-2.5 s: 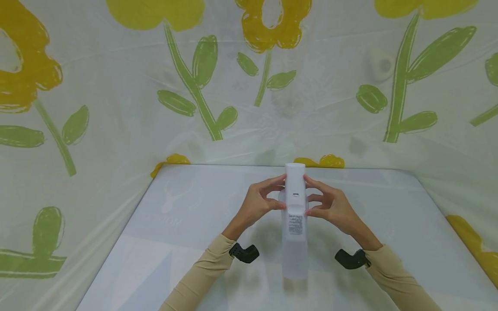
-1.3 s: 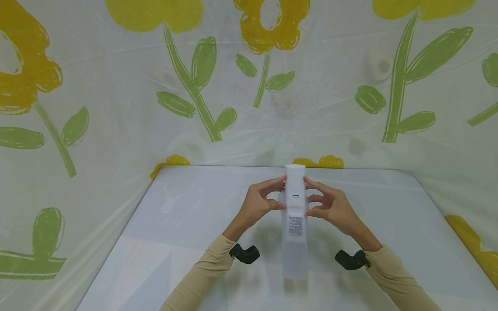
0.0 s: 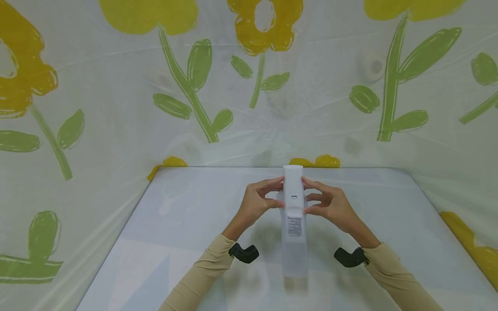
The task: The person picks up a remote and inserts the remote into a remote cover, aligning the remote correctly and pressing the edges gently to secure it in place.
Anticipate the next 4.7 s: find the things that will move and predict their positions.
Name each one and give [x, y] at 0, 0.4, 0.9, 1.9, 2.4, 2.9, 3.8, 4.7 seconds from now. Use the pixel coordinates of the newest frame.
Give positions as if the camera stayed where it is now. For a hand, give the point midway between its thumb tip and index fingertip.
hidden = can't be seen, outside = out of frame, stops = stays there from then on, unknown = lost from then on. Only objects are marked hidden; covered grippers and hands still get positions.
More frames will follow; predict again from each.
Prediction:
left hand: [283, 191] [283, 192] [282, 186] [283, 188] [283, 186] [281, 184] [279, 184] [279, 202]
right hand: [302, 195] [302, 195] [301, 192] [302, 193] [301, 193] [300, 191] [295, 181] [294, 183]

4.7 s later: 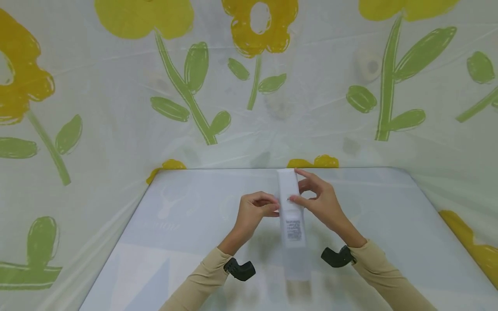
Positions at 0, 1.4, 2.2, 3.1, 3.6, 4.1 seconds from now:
left hand: [277, 204] [274, 186] [278, 187] [281, 201] [283, 198] [278, 188]
right hand: [292, 184] [296, 208] [292, 200] [298, 189] [297, 193] [297, 201]

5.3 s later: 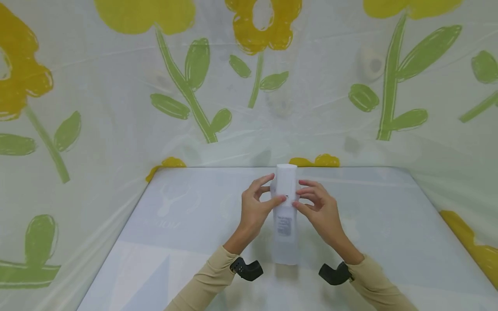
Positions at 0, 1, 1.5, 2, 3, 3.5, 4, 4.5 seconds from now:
white remote control: [286, 203] [290, 201] [291, 200] [290, 201] [292, 212] [293, 214] stops
translucent silicone remote cover: [285, 224] [289, 223] [289, 223] [288, 222] [291, 229] [293, 231] [289, 232] [291, 235]
left hand: [278, 186] [287, 194] [290, 196] [288, 196] [278, 200] [278, 200] [282, 195] [282, 196]
right hand: [294, 199] [301, 191] [302, 190] [298, 191] [299, 193] [298, 196] [298, 197] [304, 202]

